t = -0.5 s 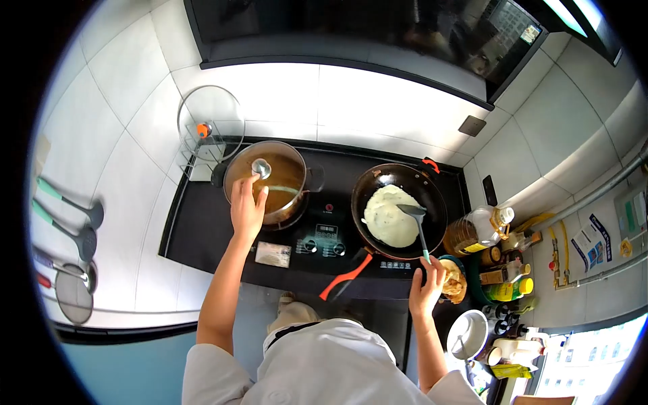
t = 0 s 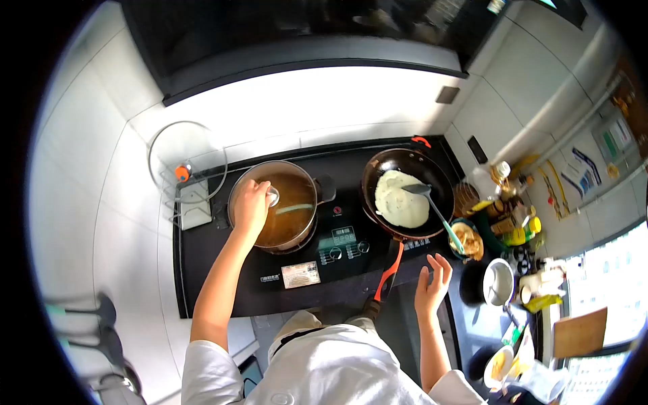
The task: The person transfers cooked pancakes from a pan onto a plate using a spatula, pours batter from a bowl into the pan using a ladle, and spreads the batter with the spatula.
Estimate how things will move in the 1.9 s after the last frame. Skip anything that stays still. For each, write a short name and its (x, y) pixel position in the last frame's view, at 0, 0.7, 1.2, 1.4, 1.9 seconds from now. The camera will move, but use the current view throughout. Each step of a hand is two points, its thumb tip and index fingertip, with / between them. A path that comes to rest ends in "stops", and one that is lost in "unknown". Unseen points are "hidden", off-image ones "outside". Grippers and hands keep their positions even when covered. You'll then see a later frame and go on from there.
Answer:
spatula with mint-green handle: (437, 211) (449, 220) (437, 211) (443, 226) (438, 221)
left hand: (270, 199)/(268, 185) (384, 281)/(375, 256) (393, 274)/(392, 277) stops
right hand: (426, 270)/(430, 259) (459, 270)/(468, 257) (448, 240)/(448, 223) (452, 252)/(452, 237) (449, 248)/(448, 234)

